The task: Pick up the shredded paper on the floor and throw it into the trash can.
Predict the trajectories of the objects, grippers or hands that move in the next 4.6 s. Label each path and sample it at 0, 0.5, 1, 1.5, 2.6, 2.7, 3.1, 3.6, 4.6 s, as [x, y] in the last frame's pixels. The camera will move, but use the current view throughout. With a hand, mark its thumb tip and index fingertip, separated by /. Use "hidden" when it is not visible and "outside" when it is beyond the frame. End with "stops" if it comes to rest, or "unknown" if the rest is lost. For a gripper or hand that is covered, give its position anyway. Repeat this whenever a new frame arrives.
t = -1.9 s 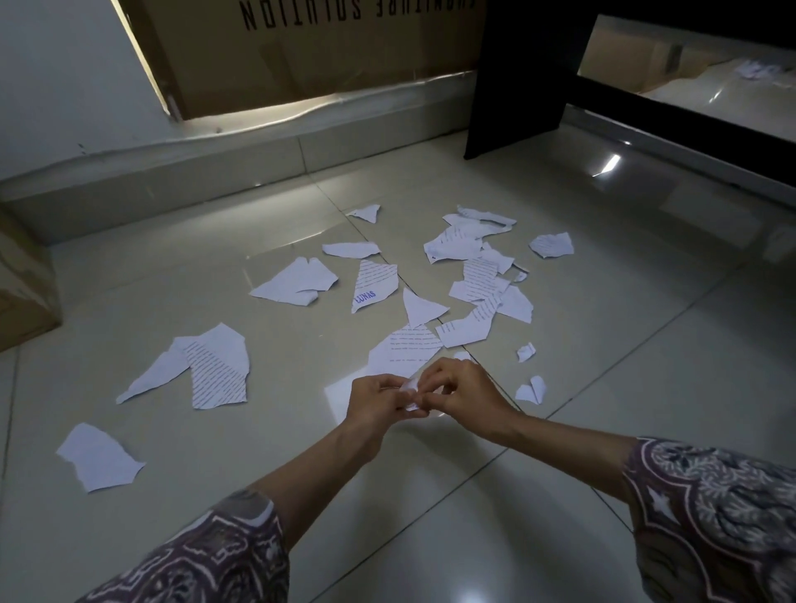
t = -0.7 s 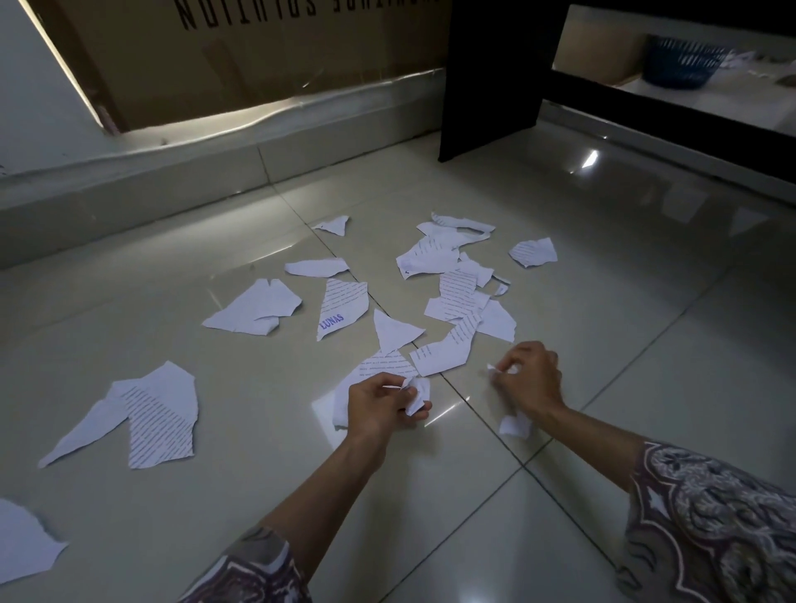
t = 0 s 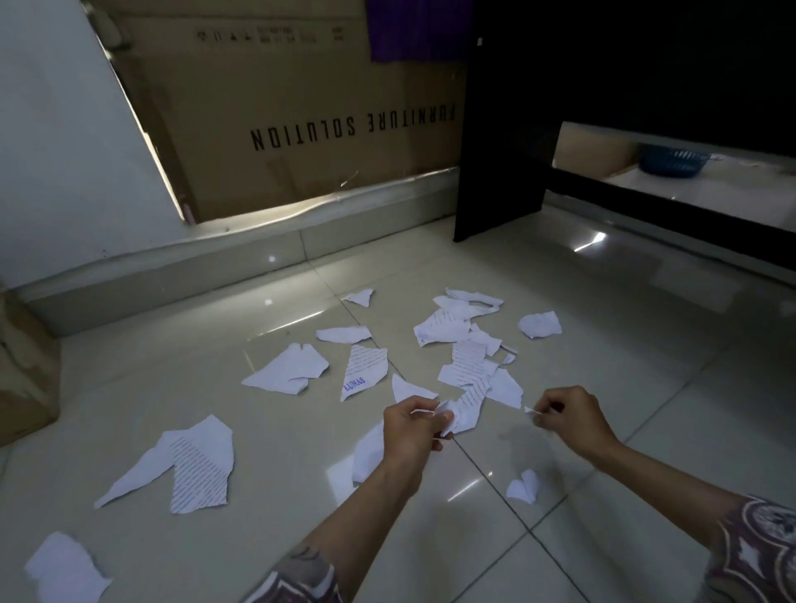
bunch of small white paper scraps: [444, 412] [704, 371] outside hidden hidden hidden hidden hidden hidden
small white paper scrap: [530, 412] outside outside hidden hidden hidden hidden hidden hidden
small white paper scrap: [641, 422] outside outside hidden hidden hidden hidden hidden hidden
large oblong printed paper piece: [368, 453] [368, 453] [368, 453] [368, 453] [368, 453] [368, 453] [368, 453] [368, 453] [377, 470]
left hand: [450, 415]/[445, 411] [696, 367]/[697, 366] outside outside [535, 477]/[542, 459] [531, 481]/[535, 462] [545, 480]/[528, 475] [464, 438]/[448, 432] [376, 470]/[360, 453]
right hand: [532, 419]/[539, 424] [795, 395]/outside outside outside [613, 433]/[617, 442] [596, 434]/[600, 445] [575, 443]/[569, 452] [513, 422]/[511, 431] [435, 415]/[441, 419]

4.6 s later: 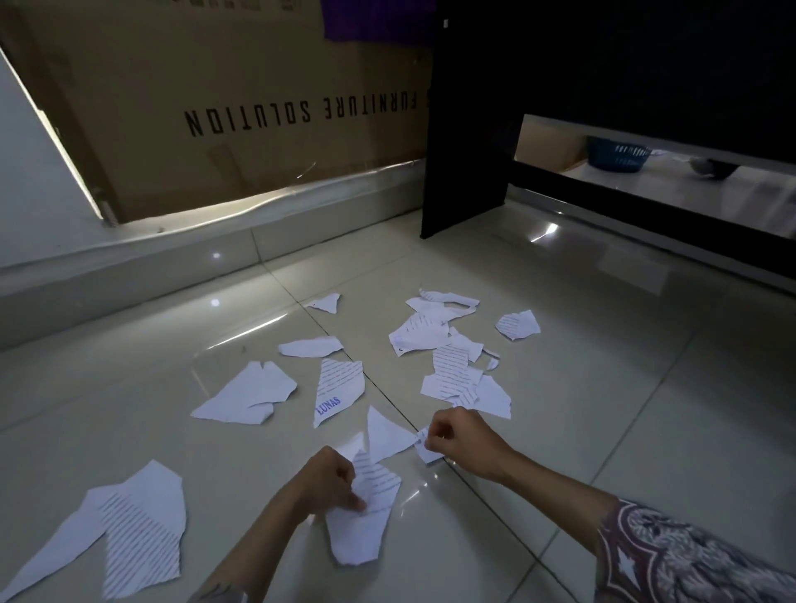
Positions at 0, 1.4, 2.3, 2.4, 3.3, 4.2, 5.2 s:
large oblong printed paper piece: [364, 510] [325, 462] [338, 452] [336, 453] [339, 457] [341, 461] [630, 359]
triangular white paper piece: [387, 435] [378, 447] [425, 448] [425, 448] [415, 450] [412, 449] outside
curved printed paper strip: [429, 446] [429, 446] hidden hidden [446, 459] [442, 465] [782, 371]
left hand: [362, 508]/[343, 493] [324, 437]/[307, 449] [334, 425]/[317, 435] [332, 425]/[315, 435] [335, 429]/[318, 439] [337, 432]/[322, 442] [609, 324]/[618, 344]
right hand: [426, 439]/[433, 444] [379, 428]/[387, 416] [434, 442]/[438, 444] [435, 439]/[439, 440] [413, 451]/[410, 422] [412, 441]/[415, 427] [791, 298]/outside

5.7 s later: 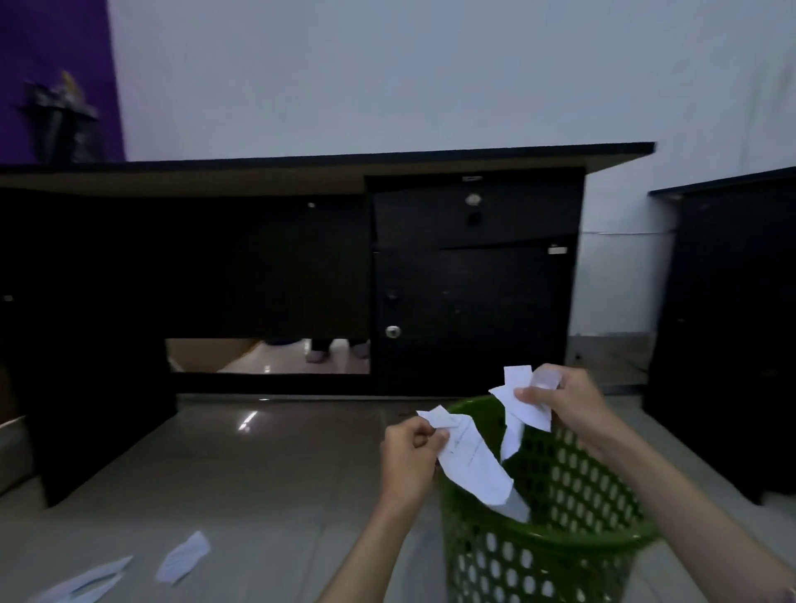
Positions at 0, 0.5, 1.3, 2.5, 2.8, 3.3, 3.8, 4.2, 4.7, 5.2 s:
left hand: [442, 434]/[443, 450] [494, 437]/[486, 423] [189, 499]/[185, 494] unknown
right hand: [515, 391]/[526, 395] [561, 431]/[561, 407] [235, 481]/[235, 474] outside unknown

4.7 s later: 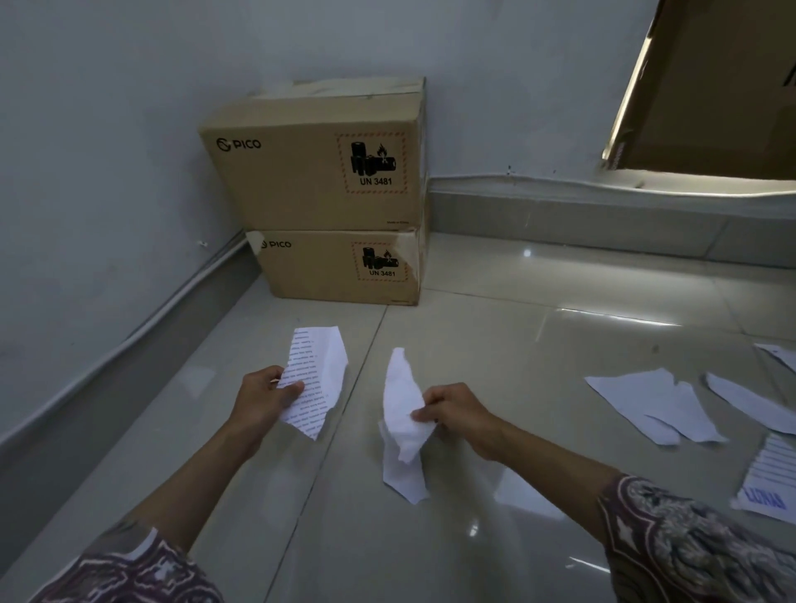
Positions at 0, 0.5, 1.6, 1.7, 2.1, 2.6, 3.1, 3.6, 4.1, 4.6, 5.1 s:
large angular printed paper piece: [315, 378] [291, 386] [639, 410] [650, 417] [635, 413] [675, 403] outside hidden hidden hidden hidden
long tapered white paper piece: [404, 404] [376, 432] outside outside outside outside hidden hidden hidden hidden hidden
oblong blank paper piece: [404, 472] [403, 483] outside outside outside outside outside hidden hidden hidden hidden
paper piece with blue LUNAS stamp: [771, 479] [771, 479] [771, 479] [771, 479] [776, 510] outside outside hidden hidden hidden hidden
left hand: [301, 383]/[301, 381] [277, 393]/[279, 392] [613, 407]/[612, 408] [621, 413]/[620, 414] [608, 408]/[602, 396] [641, 394]/[659, 400] outside unknown
right hand: [415, 418]/[420, 416] [406, 436]/[407, 437] outside outside outside outside outside unknown

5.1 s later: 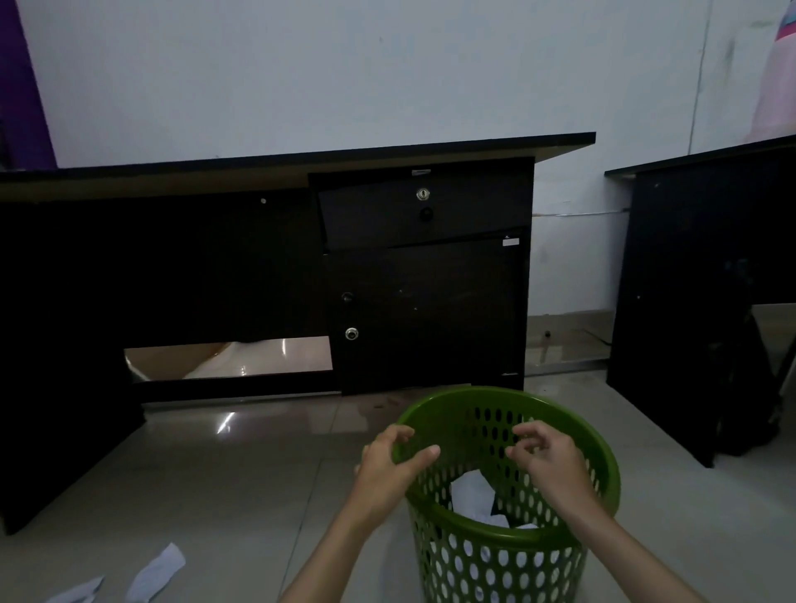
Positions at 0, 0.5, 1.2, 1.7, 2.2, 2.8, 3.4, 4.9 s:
left hand: [443, 447]/[422, 430] [252, 504]/[241, 487] outside outside outside outside outside outside
right hand: [505, 447]/[508, 432] [330, 465]/[331, 470] outside outside outside outside outside outside

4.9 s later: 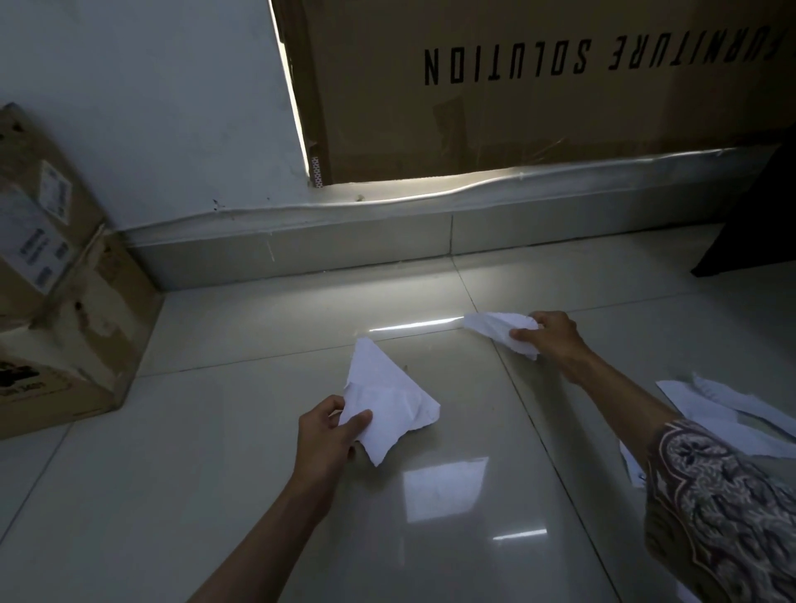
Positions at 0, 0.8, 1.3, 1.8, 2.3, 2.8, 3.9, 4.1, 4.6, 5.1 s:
overlapping blank pointed paper pieces: [384, 400] [398, 399] [545, 340] hidden hidden hidden hidden hidden hidden hidden
narrow white paper strip: [498, 329] [502, 337] [782, 331] hidden hidden hidden hidden hidden hidden hidden
small triangular paper scrap: [521, 324] [516, 367] [719, 373] hidden hidden hidden hidden hidden hidden hidden
left hand: [369, 409]/[365, 413] [381, 405]/[378, 410] [502, 343]/[485, 363] unknown
right hand: [508, 333]/[516, 327] [508, 360]/[517, 364] [769, 361]/[763, 369] unknown

